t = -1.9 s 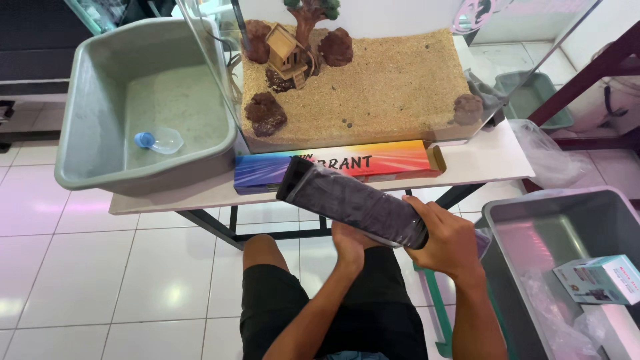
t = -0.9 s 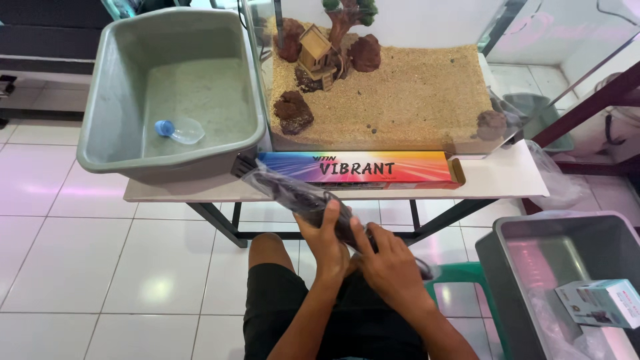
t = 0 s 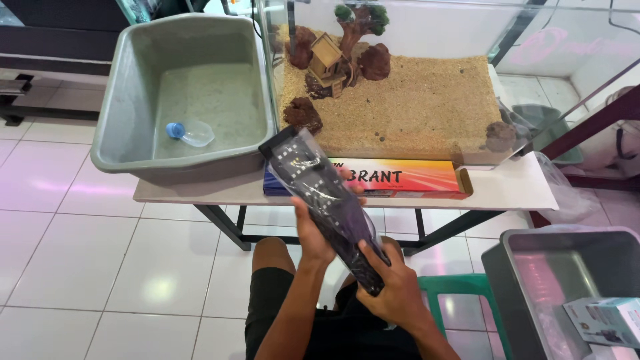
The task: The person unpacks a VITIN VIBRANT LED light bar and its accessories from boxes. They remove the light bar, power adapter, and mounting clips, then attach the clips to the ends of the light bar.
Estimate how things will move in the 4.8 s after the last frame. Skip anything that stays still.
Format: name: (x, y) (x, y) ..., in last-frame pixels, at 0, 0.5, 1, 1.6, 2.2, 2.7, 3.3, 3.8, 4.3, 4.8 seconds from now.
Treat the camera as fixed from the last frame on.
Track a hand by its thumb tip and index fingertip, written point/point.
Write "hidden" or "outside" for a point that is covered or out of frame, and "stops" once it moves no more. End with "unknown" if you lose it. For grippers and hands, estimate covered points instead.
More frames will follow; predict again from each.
black LED light bar: (325, 208) (343, 200) (340, 203) (327, 215) (292, 211) (296, 222) (335, 254) (341, 257) (345, 261) (318, 267)
clear plastic sleeve: (330, 215) (363, 222) (364, 230) (355, 234) (450, 268) (437, 249) (402, 189) (395, 194) (401, 210) (408, 230)
long rainbow VIBRANT box: (367, 178) (367, 178) (367, 178) (367, 178) (367, 178) (367, 178) (365, 176) (364, 189) (338, 215) (298, 226)
left hand: (296, 204)/(342, 173) (367, 242)/(390, 228) (310, 208)/(337, 186) (293, 191)/(299, 167) (246, 192)/(247, 168) (255, 205)/(258, 176) (294, 225)/(297, 206) (301, 229)/(303, 215) (287, 229)/(304, 206) (253, 235)/(274, 207)
right hand: (364, 286)/(362, 242) (367, 283)/(392, 244) (375, 283)/(387, 235) (386, 292)/(399, 230) (491, 263)/(479, 264) (442, 213)/(461, 209) (385, 209)/(386, 165) (377, 214)/(388, 172) (374, 252)/(378, 201) (386, 248)/(374, 213)

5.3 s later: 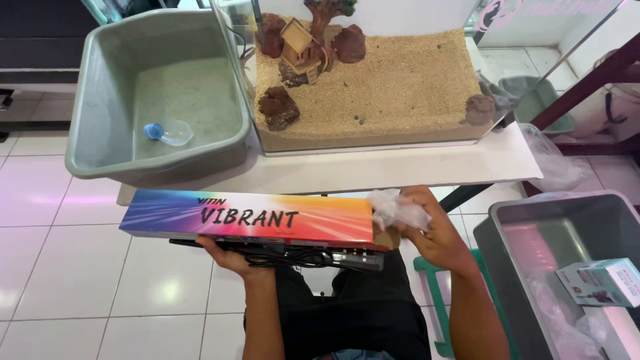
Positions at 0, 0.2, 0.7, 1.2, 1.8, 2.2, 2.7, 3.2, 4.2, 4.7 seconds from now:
black LED light bar: (280, 256) (274, 255) (285, 252) (288, 256) (291, 254) (295, 239) (378, 186) (330, 163) stops
clear plastic sleeve: (398, 211) (397, 232) (389, 219) (384, 225) (402, 231) hidden hidden hidden hidden hidden
long rainbow VIBRANT box: (250, 218) (242, 218) (255, 215) (260, 217) (271, 215) (276, 199) (313, 182) (297, 193) (297, 165) (299, 173)
left hand: (201, 232)/(215, 201) (194, 234)/(206, 204) (208, 232)/(220, 203) (212, 232)/(227, 203) (225, 227)/(241, 198) (238, 213)/(256, 182) (265, 183)/(275, 167) (280, 165)/(292, 159) (297, 186)/(308, 193) (280, 195)/(291, 187)
right hand: (401, 226)/(403, 197) (400, 237)/(398, 223) (388, 231)/(382, 204) (372, 237)/(378, 230) (376, 244)/(375, 195) (368, 243)/(357, 189) (379, 261)/(396, 205) (361, 235)/(373, 190) (370, 221)/(379, 173) (367, 222)/(378, 175)

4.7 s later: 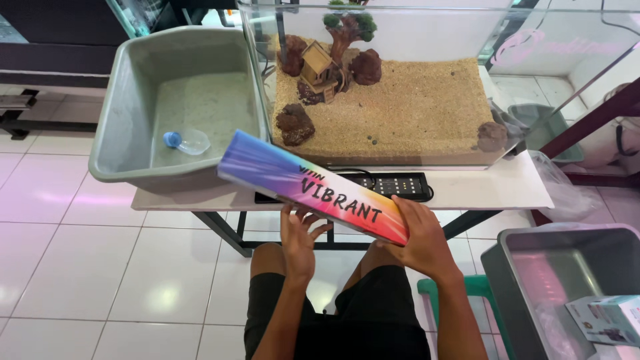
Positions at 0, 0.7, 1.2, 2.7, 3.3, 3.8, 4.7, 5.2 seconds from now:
long rainbow VIBRANT box: (315, 190) (316, 231) (312, 226) (300, 208) (313, 210) (349, 212) (636, 313) outside
left hand: (294, 210)/(305, 203) (270, 211)/(265, 197) (260, 211)/(257, 198) (252, 217)/(246, 202) (270, 219)/(263, 204) (252, 211)/(223, 204) (455, 245)/(442, 218) outside/(518, 301)
right hand: (378, 243)/(391, 196) (419, 278)/(452, 212) (423, 254)/(429, 224) (405, 242)/(426, 212) (404, 244)/(435, 193) (437, 227)/(466, 191) outside outside

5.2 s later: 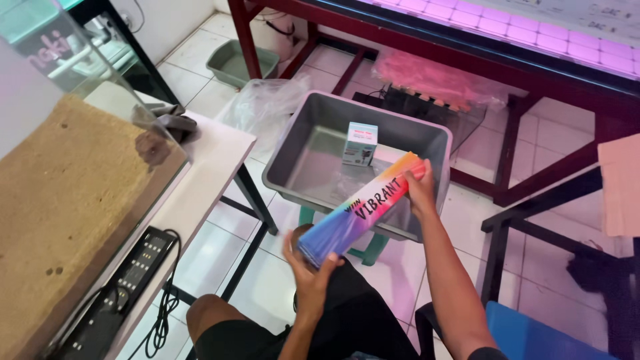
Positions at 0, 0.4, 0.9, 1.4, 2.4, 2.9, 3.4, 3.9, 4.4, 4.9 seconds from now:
long rainbow VIBRANT box: (362, 208) (392, 221) (404, 218) stops
left hand: (331, 254)/(291, 233) (380, 262)/(368, 246) (396, 250)/(387, 229) (385, 229)/(378, 211) (162, 329)/(173, 291) outside/(122, 356) outside outside (158, 345)/(156, 328) (270, 234)/(266, 214)
right hand: (408, 169)/(428, 159) (398, 182)/(402, 174) (392, 187)/(394, 181) (373, 202)/(372, 178) outside outside outside/(130, 356) (160, 356)/(149, 352) (189, 318)/(179, 271) (278, 241)/(282, 200)

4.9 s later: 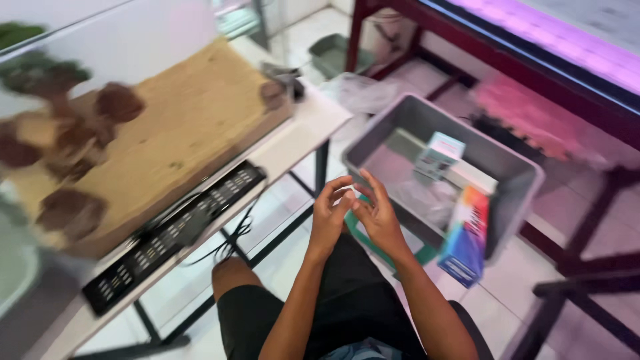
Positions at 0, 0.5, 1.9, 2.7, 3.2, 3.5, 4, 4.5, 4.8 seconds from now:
small white box: (472, 178) (472, 178) (480, 174) (431, 177) (363, 180) (323, 187) (273, 195) (270, 192) (254, 203)
left hand: (354, 193)/(351, 177) (460, 188)/(461, 177) (481, 182)/(476, 168) (421, 173)/(411, 160) (350, 170)/(339, 153) (312, 177)/(295, 159) (247, 185)/(247, 168) (244, 183)/(244, 166) (236, 200)/(225, 178)
right hand: (354, 205)/(367, 172) (446, 206)/(465, 176) (474, 181)/(488, 163) (427, 192)/(445, 166) (357, 194)/(371, 162) (319, 199)/(332, 167) (269, 196)/(278, 172) (264, 190)/(271, 170) (252, 205)/(258, 180)

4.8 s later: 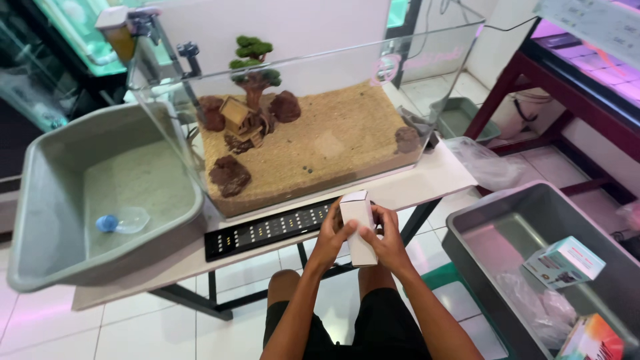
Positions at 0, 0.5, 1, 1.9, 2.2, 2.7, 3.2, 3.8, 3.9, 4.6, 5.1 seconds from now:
small white box: (359, 227) (305, 236) (290, 237) (299, 238) (298, 227) (289, 228) (297, 225) (291, 226) (288, 228) (288, 222) (286, 221)
left hand: (352, 218)/(347, 196) (293, 223)/(301, 213) (274, 225)/(286, 224) (278, 230)/(290, 219) (274, 230)/(267, 211) (278, 231)/(262, 215) (294, 225)/(269, 219) (294, 223)/(258, 222) (291, 224)/(257, 224) (291, 221)/(255, 217) (288, 218)/(257, 217)
right hand: (361, 228)/(371, 209) (330, 240)/(337, 212) (320, 241)/(319, 219) (322, 275)/(331, 235) (333, 258)/(345, 222) (317, 258)/(332, 222) (327, 246)/(331, 215) (330, 242)/(320, 221) (329, 243)/(317, 226) (323, 246)/(322, 232) (316, 247)/(323, 222)

